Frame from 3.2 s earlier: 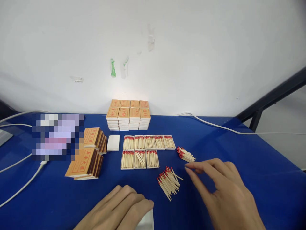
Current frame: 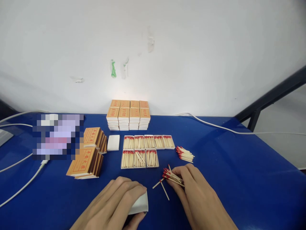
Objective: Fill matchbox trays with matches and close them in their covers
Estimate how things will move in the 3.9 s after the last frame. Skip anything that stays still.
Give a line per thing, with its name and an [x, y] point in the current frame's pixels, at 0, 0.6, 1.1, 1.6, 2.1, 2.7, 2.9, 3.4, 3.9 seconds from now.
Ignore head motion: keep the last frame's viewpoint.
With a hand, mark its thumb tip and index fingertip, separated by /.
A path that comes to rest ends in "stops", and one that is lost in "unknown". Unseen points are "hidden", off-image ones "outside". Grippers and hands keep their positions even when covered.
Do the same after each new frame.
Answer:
bunch of red-tipped matches: [174, 178] [179, 181] [145, 198] [139, 197] [137, 198] [139, 198] [137, 198] [135, 198] [135, 203]
right hand: [178, 185]/[166, 182] [179, 179]/[176, 183] [152, 189]/[147, 199] [149, 202]/[139, 194] [143, 202]/[139, 202] [135, 203]/[132, 200] [131, 202]/[132, 205] [139, 188]/[140, 196] [132, 208]/[129, 202]

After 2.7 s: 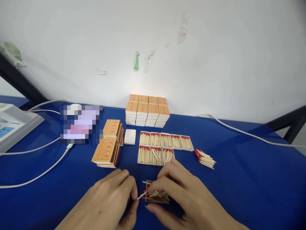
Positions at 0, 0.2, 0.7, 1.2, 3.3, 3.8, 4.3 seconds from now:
white matchbox tray: [157, 193] [155, 193] [154, 194] [153, 199] [157, 204] [157, 199] [158, 198]
bunch of red-tipped matches: [156, 194] [154, 194] [154, 194] [152, 198] [156, 203] [156, 199] [158, 198]
left hand: [128, 194]/[132, 206] [126, 194]/[131, 204] [125, 196]/[131, 206] [112, 199]/[125, 200] [140, 185]/[154, 194] [143, 191]/[156, 198] [161, 214]/[159, 180]
right hand: [152, 198]/[150, 195] [147, 197]/[149, 200] [158, 184]/[159, 192] [149, 202]/[147, 196] unknown

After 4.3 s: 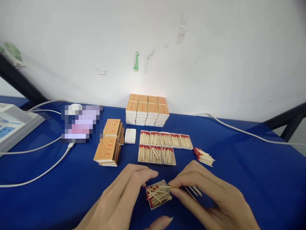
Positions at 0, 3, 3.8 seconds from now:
white matchbox tray: [158, 194] [157, 188] [156, 187]
bunch of red-tipped matches: [158, 195] [157, 188] [156, 187]
left hand: [162, 210]/[159, 177] [151, 189]/[158, 172] [147, 188]/[158, 169]
right hand: [173, 186]/[171, 191] [198, 192]/[196, 183] [187, 182]/[176, 182]

